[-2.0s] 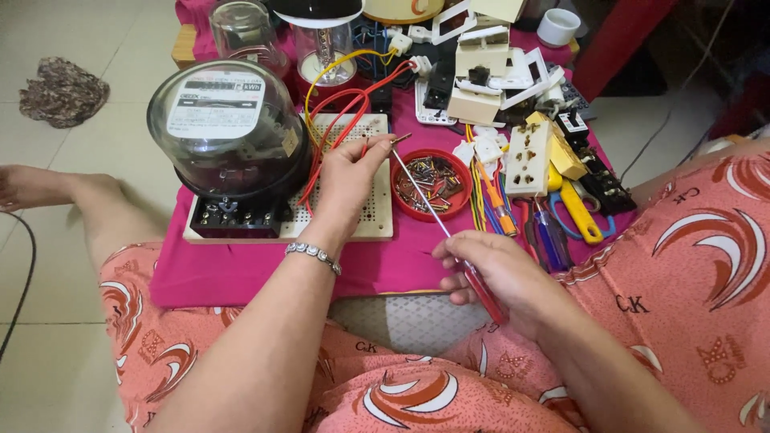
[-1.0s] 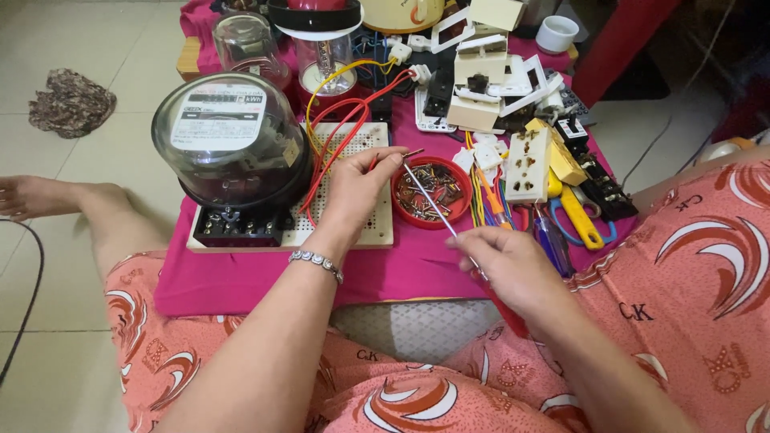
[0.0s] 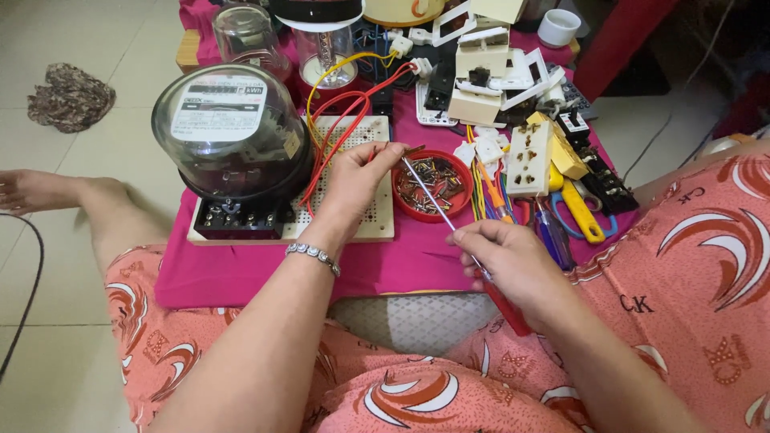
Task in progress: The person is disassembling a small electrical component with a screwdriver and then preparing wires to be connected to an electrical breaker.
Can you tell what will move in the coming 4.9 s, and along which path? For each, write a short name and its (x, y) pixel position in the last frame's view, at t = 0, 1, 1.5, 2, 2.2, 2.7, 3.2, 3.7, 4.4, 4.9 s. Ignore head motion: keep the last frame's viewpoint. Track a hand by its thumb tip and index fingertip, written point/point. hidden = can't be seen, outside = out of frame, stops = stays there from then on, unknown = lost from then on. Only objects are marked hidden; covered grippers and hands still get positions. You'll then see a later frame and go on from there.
red-handled screwdriver: (469, 251) (470, 258) (470, 266) (469, 275) (468, 269) (474, 272) (475, 273) (509, 259) (494, 256) (484, 260)
left hand: (400, 148)/(402, 149) (406, 160)/(404, 155) (403, 155)/(403, 152) (411, 155)/(410, 149) (415, 153)/(415, 147) (413, 151)/(421, 154) (416, 151)/(423, 150) (427, 186)/(428, 169) (385, 178)/(392, 149) (408, 161)/(406, 167)
right hand: (460, 236)/(453, 242) (457, 238)/(453, 247) (454, 232)/(438, 244) (446, 230)/(436, 238) (451, 234)/(438, 238) (458, 233)/(432, 242) (461, 222)/(436, 229) (510, 194)/(485, 210) (485, 201)/(462, 215) (460, 216)/(449, 221)

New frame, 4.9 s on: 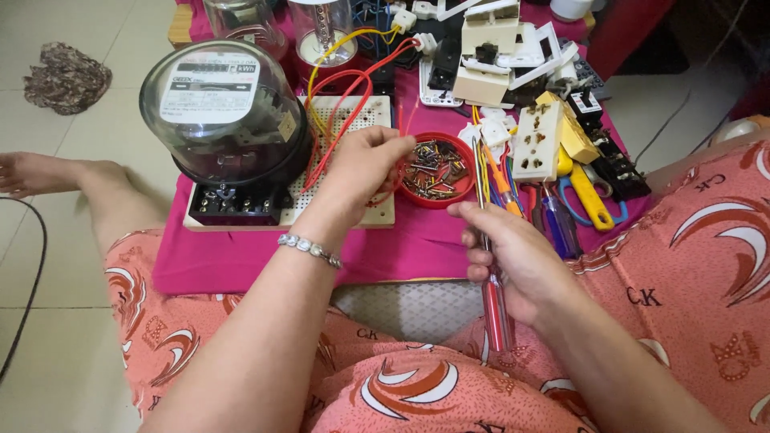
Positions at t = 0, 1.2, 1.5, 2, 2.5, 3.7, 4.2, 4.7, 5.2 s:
red-handled screwdriver: (488, 248) (482, 258) (479, 253) (477, 251) (478, 249) (478, 254) (480, 250) (440, 219) (435, 212)
red wire with white plug: (334, 132) (356, 105) (351, 111) (351, 115) (357, 127) (345, 118) (349, 125) (261, 122) (261, 122)
yellow wire with white plug: (309, 93) (309, 93) (318, 92) (328, 93) (358, 118) (364, 124) (360, 126) (262, 177) (262, 177)
left hand: (410, 145)/(409, 151) (377, 148)/(378, 119) (361, 147)/(361, 127) (367, 155)/(373, 153) (369, 195)/(378, 192) (362, 152)/(370, 145) (359, 161)/(348, 159) (387, 142)/(380, 110) (364, 96)/(338, 45)
right hand: (464, 202)/(452, 208) (451, 218)/(448, 214) (449, 220)/(446, 217) (449, 221)/(443, 217) (450, 219)/(444, 215) (449, 221)/(442, 218) (452, 220)/(445, 216) (419, 195)/(415, 176) (420, 187)/(401, 169)

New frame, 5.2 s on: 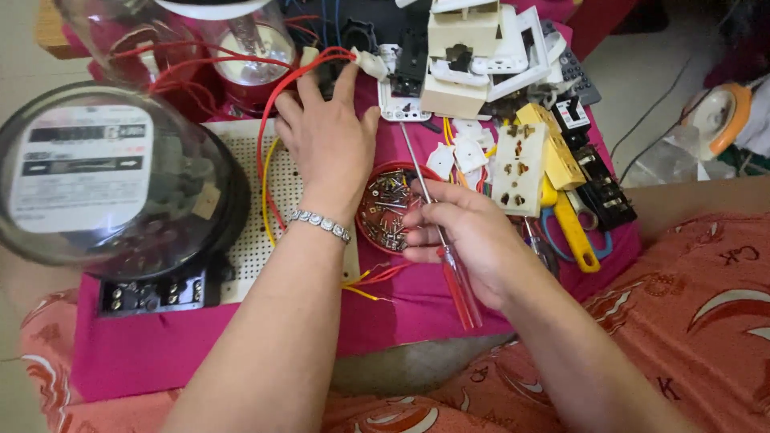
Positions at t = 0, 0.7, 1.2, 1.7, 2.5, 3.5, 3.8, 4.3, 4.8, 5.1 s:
red-handled screwdriver: (442, 235) (446, 241) (442, 236) (461, 222) (487, 227) (482, 220) (485, 212) (505, 190) (507, 198) (530, 193)
black breaker with blue wires: (330, 82) (349, 87) (352, 70) (376, 105) (392, 147) (380, 144) (379, 144) (448, 174) (466, 186) (497, 172)
left hand: (373, 112)/(348, 61) (359, 110)/(352, 57) (360, 91)/(345, 37) (370, 106)/(332, 63) (387, 151)/(378, 133) (377, 131)/(368, 115) (357, 130)/(371, 140) (457, 185)/(443, 138) (475, 221)/(481, 165) (453, 209)/(458, 166)
right hand: (428, 209)/(408, 189) (435, 216)/(414, 196) (430, 211)/(412, 192) (458, 197)/(445, 175) (469, 228)/(465, 215) (478, 228)/(463, 211) (481, 206)/(469, 183) (486, 176)/(473, 179) (488, 169)/(477, 190) (525, 152)/(505, 169)

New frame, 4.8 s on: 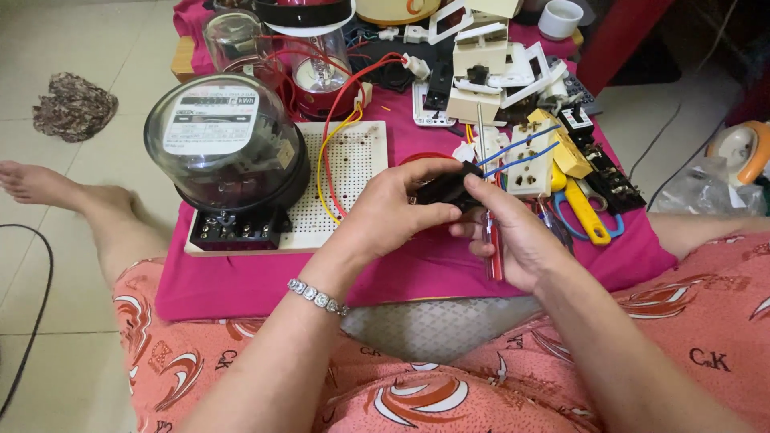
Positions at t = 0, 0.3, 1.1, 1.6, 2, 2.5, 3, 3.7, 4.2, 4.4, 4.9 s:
red-handled screwdriver: (488, 198) (510, 192) (506, 194) (503, 192) (504, 189) (499, 192) (529, 180) (509, 183) (513, 187) stops
black breaker with blue wires: (449, 190) (477, 174) (474, 171) (474, 166) (476, 164) (472, 168) (502, 155) (478, 167) (483, 169) stops
left hand: (459, 222)/(461, 169) (437, 212)/(440, 171) (427, 188)/(432, 171) (431, 196)/(426, 158) (430, 189)/(426, 163) (413, 172)/(420, 166) (390, 174)/(396, 162) (407, 180)/(414, 171) (415, 202)/(396, 189) (391, 263)/(391, 226) (375, 216)/(379, 200)
right hand: (468, 172)/(461, 193) (500, 154)/(485, 171) (507, 153)/(481, 164) (508, 148)/(486, 169) (513, 148)/(482, 165) (508, 146)/(477, 166) (528, 143)/(510, 156) (507, 148)/(489, 165) stops

